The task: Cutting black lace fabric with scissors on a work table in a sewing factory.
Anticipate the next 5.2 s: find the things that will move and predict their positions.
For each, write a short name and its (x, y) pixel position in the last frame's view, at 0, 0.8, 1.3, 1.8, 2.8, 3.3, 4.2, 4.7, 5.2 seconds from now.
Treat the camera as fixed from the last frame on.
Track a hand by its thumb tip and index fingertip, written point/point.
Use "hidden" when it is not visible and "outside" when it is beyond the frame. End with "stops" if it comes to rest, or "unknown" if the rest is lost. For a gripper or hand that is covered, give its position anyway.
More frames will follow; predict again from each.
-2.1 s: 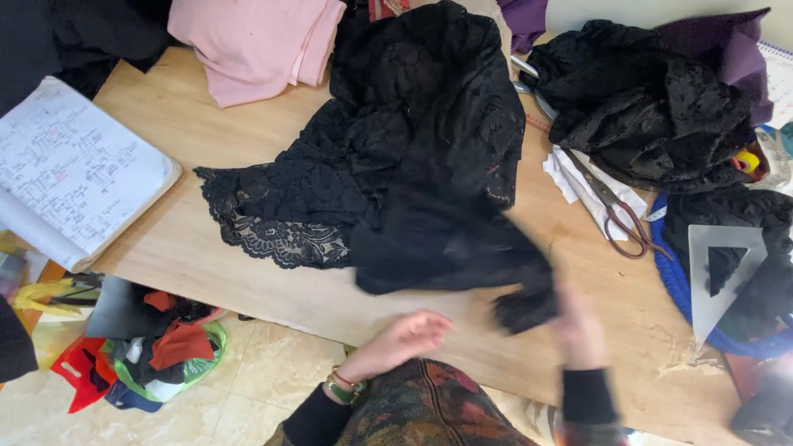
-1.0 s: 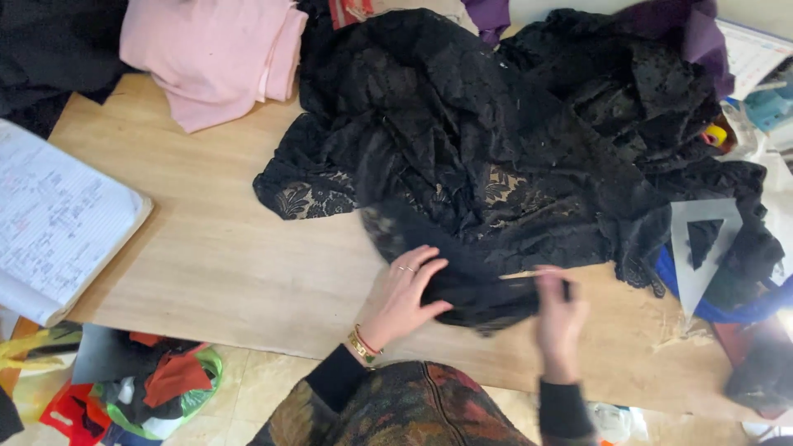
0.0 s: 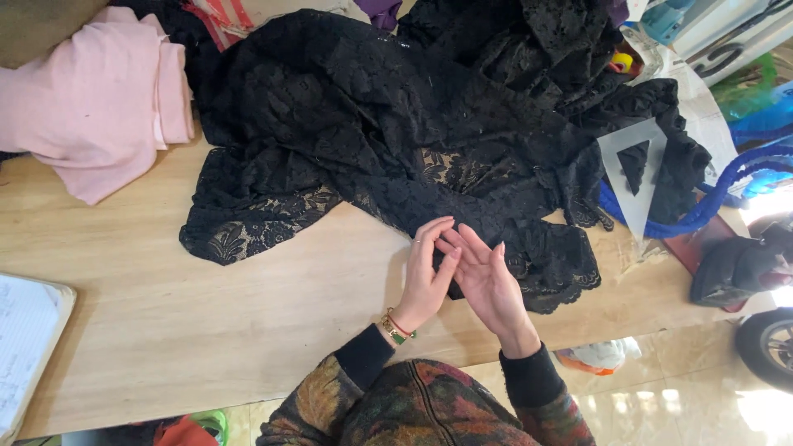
black lace fabric: (384, 149) (384, 149) (384, 149) (384, 149) (384, 149) (384, 149) (384, 153) (393, 163) (408, 166)
left hand: (456, 248)/(453, 222) (468, 247)/(467, 224) (491, 287)/(486, 237) (479, 288)/(474, 241) (476, 296)/(469, 240) (480, 301)/(474, 244) (427, 244)/(421, 240) (465, 273)/(464, 240) (289, 192)/(295, 173)
right hand: (502, 246)/(463, 224) (512, 236)/(479, 216) (531, 233)/(450, 200) (522, 250)/(450, 197) (513, 254)/(447, 196) (529, 241)/(454, 194) (469, 271)/(474, 246) (614, 254)/(606, 261) (649, 248)/(655, 228)

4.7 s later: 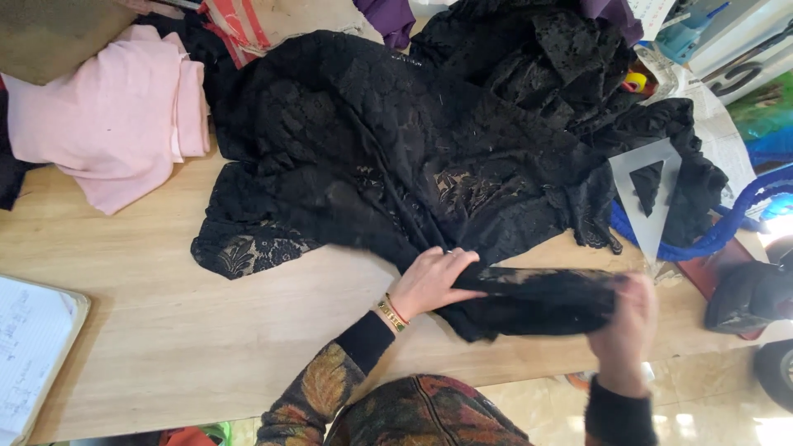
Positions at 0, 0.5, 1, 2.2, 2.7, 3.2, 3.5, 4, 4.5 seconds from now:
black lace fabric: (403, 180) (418, 182) (425, 218) (383, 210) (445, 73) (254, 200) (252, 199) (247, 211) (246, 208)
left hand: (472, 292)/(472, 258) (299, 206)/(305, 187) (379, 341)/(376, 332) (148, 129)/(120, 89) unknown
right hand: (625, 277)/(617, 284) (661, 272)/(668, 252) (502, 257)/(513, 225) (586, 144)/(587, 130) (534, 140)/(469, 125) (426, 325)/(424, 307) (434, 294)/(452, 298) (491, 250)/(498, 259) (484, 241)/(488, 238)

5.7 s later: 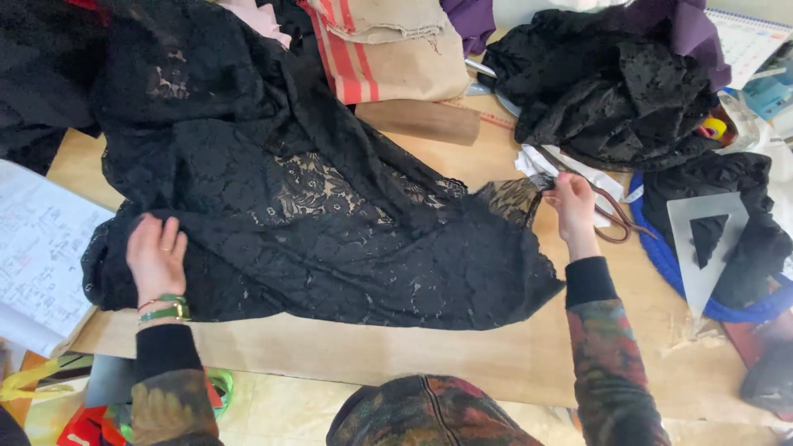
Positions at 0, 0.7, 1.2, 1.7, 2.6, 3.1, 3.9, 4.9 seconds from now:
black lace fabric: (297, 204) (303, 204) (333, 267) (335, 237) (384, 75) (390, 106) (371, 184) (371, 184)
left hand: (153, 223)/(151, 219) (218, 300)/(234, 315) (120, 350)/(130, 345) (230, 236)/(190, 248) unknown
right hand: (560, 177)/(562, 182) (536, 290)/(507, 282) (785, 345)/(768, 332) (555, 283)/(559, 302) outside (643, 246)/(683, 225) (645, 314)/(570, 269) (569, 313)/(502, 230)

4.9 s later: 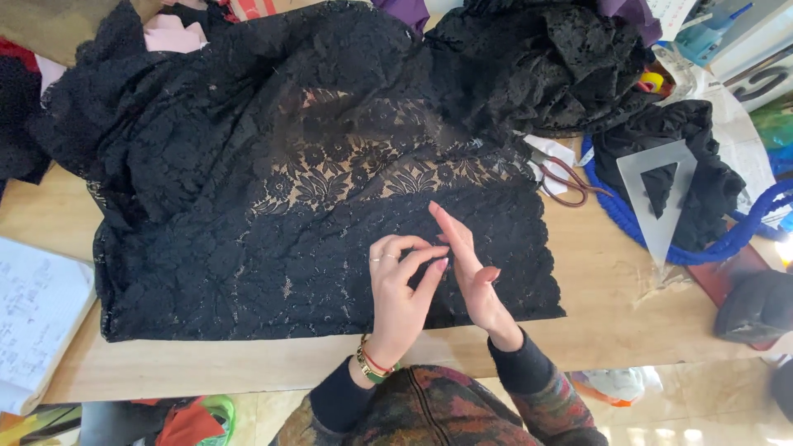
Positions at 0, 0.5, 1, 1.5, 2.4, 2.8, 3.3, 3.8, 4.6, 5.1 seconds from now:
left hand: (445, 261)/(446, 249) (438, 255)/(440, 259) (438, 256)/(439, 262) (437, 258)/(438, 263) (426, 250)/(427, 256) (436, 241)/(434, 258) (452, 244)/(439, 246) (451, 250)/(444, 246) (445, 248)/(443, 245) (442, 252)/(445, 253)
right hand: (503, 279)/(438, 211) (469, 300)/(428, 214) (453, 303)/(421, 216) (464, 300)/(424, 217) (501, 272)/(446, 202) (512, 255)/(434, 208) (506, 259)/(427, 214) (506, 254)/(428, 213) (501, 262)/(430, 213) (492, 268)/(437, 206)

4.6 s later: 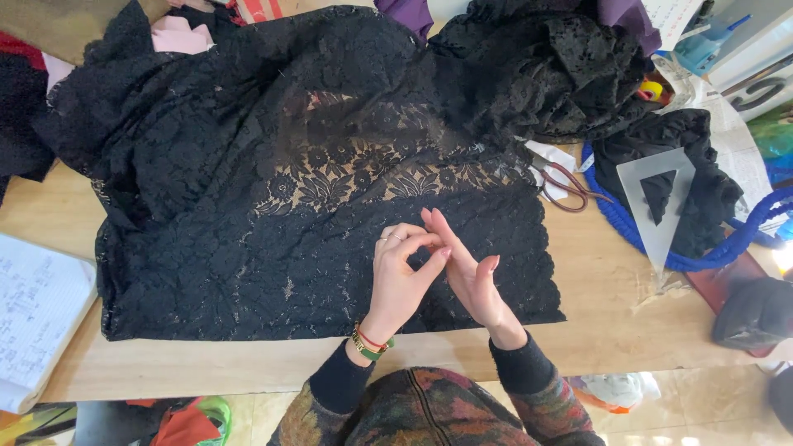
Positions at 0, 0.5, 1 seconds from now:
right hand: (504, 263)/(433, 214) (495, 268)/(440, 207) (470, 290)/(434, 212)

